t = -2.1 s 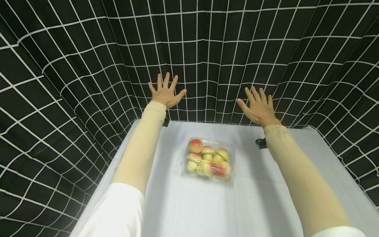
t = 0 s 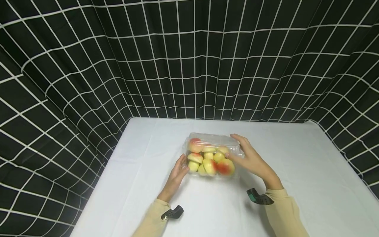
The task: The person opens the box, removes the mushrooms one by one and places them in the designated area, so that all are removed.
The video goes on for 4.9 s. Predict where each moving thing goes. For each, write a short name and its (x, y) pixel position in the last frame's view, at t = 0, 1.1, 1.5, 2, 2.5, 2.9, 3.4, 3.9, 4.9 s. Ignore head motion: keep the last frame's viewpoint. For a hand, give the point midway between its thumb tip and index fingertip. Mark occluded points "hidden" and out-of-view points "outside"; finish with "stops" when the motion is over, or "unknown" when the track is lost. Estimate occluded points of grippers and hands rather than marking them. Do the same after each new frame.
clear plastic clamshell box: (211, 155) (211, 145) (210, 145) (209, 147) stops
left hand: (190, 161) (191, 160) (189, 159) (187, 151) (191, 154) stops
right hand: (232, 145) (244, 119) (242, 121) (240, 127) (236, 131) (235, 133) (234, 130) (217, 136) (193, 140)

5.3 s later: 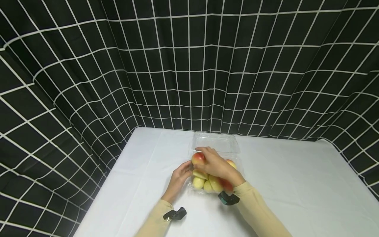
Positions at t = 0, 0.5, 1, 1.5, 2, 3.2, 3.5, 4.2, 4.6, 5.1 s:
yellow mushroom with red cap: (198, 160) (198, 161) (198, 160) (200, 159) (206, 157) (224, 149) (229, 146) (239, 143) (244, 142) (251, 142)
right hand: (198, 157) (200, 158) (199, 159) (200, 157) (208, 154) (227, 145) (233, 143) (244, 138) (248, 136) (255, 136)

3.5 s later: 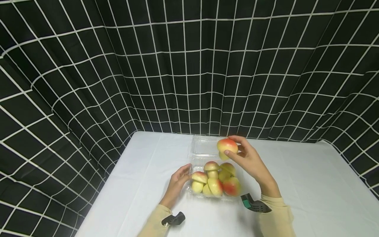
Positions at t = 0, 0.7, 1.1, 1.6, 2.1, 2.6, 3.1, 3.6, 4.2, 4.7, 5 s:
yellow mushroom with red cap: (227, 148) (237, 146) (241, 145) (249, 145) (250, 147) (250, 149) (251, 150) (254, 153) (255, 157) (255, 162) (255, 165)
right hand: (231, 145) (241, 140) (245, 139) (253, 138) (255, 139) (255, 141) (255, 142) (257, 144) (257, 148) (256, 154) (255, 157)

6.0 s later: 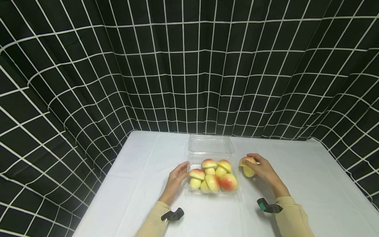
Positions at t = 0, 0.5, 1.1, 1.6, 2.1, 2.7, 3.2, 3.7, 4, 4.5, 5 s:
right hand: (249, 158) (248, 159) (247, 159) (247, 159) (253, 151) (251, 145) (241, 143) (232, 143) (226, 143) (217, 144) (212, 148)

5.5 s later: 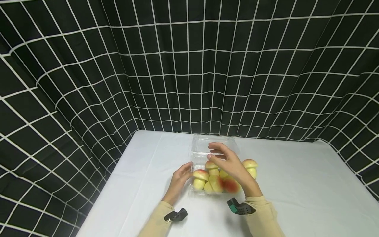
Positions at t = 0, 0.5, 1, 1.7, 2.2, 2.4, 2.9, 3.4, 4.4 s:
right hand: (211, 152) (209, 154) (205, 159) (201, 166) (200, 170) (199, 171) (199, 175) stops

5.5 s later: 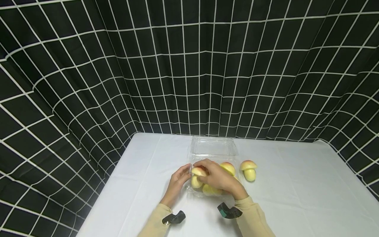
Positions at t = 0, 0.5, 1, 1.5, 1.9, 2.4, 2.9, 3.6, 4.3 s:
yellow mushroom with red cap: (198, 177) (200, 173) (201, 170) (205, 166) (207, 165) (209, 165) (215, 168) (228, 164) (239, 160)
right hand: (199, 172) (201, 169) (203, 167) (207, 163) (209, 162) (211, 162) (216, 163) (230, 159) (242, 153)

